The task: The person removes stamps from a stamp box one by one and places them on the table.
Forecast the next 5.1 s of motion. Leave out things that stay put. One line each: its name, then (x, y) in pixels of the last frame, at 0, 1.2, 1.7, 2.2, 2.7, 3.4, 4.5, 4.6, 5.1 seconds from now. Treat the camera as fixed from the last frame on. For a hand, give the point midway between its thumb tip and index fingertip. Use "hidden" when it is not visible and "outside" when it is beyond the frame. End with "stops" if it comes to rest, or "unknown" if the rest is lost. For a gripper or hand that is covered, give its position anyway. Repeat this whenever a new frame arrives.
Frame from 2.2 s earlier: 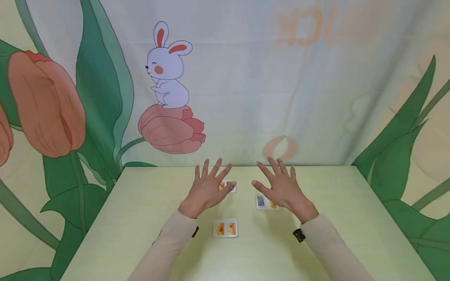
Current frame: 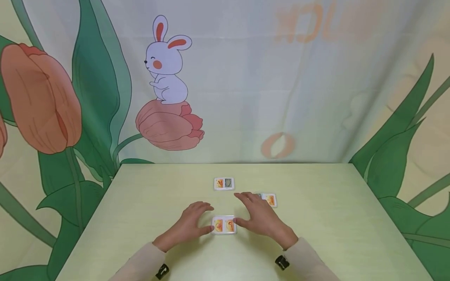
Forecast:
right hand: (229, 199) (218, 213) (216, 216) (215, 216) (216, 216) (215, 216) (215, 214) (215, 213) (220, 211)

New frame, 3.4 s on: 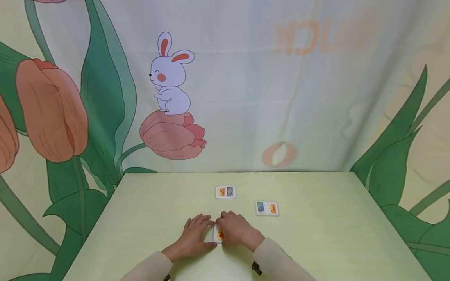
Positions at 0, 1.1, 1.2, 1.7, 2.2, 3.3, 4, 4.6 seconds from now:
clear plastic box lid: (224, 233) (224, 232) (225, 231) (230, 228) (246, 228) (263, 237) (264, 237) (268, 238)
right hand: (216, 224) (216, 222) (216, 221) (222, 219) (234, 220) (252, 226) (252, 226) (244, 217)

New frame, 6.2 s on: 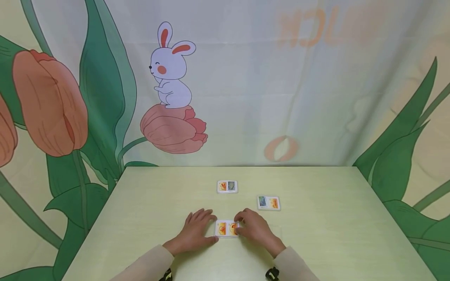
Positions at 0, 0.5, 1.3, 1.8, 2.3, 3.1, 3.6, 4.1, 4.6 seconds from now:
yellow and orange stamp: (233, 229) (233, 229) (234, 229) (234, 230) (235, 227) (233, 213) stops
right hand: (230, 217) (230, 218) (230, 216) (230, 214) (230, 212) (230, 200) (230, 200) (232, 199) (229, 206)

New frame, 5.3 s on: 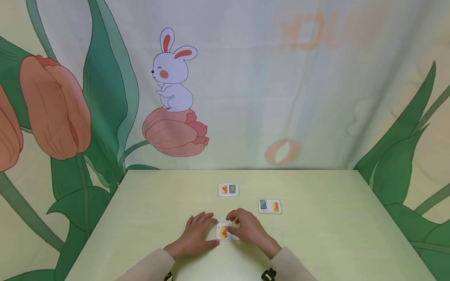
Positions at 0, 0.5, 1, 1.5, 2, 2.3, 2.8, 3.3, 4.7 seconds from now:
yellow and orange stamp: (224, 232) (224, 232) (223, 232) (224, 231) (222, 234) (222, 234) (225, 231) (225, 222) (223, 217)
right hand: (223, 214) (221, 216) (221, 220) (221, 221) (222, 218) (222, 218) (223, 216) (223, 207) (223, 199)

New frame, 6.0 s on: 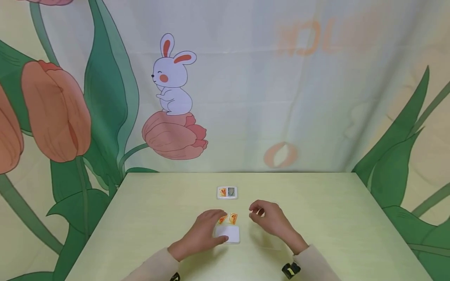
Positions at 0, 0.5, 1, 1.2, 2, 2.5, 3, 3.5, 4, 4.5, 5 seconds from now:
clear plastic box lid: (268, 240) (268, 240) (268, 240) (268, 240) (268, 240) (269, 241) (269, 241) (269, 239) (265, 233) (257, 231) (248, 231)
left hand: (223, 216) (238, 216) (250, 219) (252, 221) (253, 227) (256, 229) (256, 229) (256, 227) (251, 223) (245, 221) (236, 221)
right hand: (243, 205) (255, 212) (263, 220) (263, 223) (265, 232) (265, 231) (265, 231) (265, 229) (261, 224) (255, 222) (248, 221)

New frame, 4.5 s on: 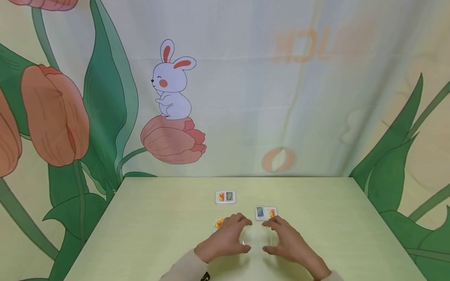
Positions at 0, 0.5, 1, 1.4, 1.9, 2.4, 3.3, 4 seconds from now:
clear plastic box lid: (256, 236) (247, 236) (237, 236) (231, 236) (228, 237) stops
left hand: (243, 225) (234, 225) (225, 225) (220, 226) (217, 226) stops
right hand: (254, 226) (246, 225) (237, 225) (231, 226) (228, 227) stops

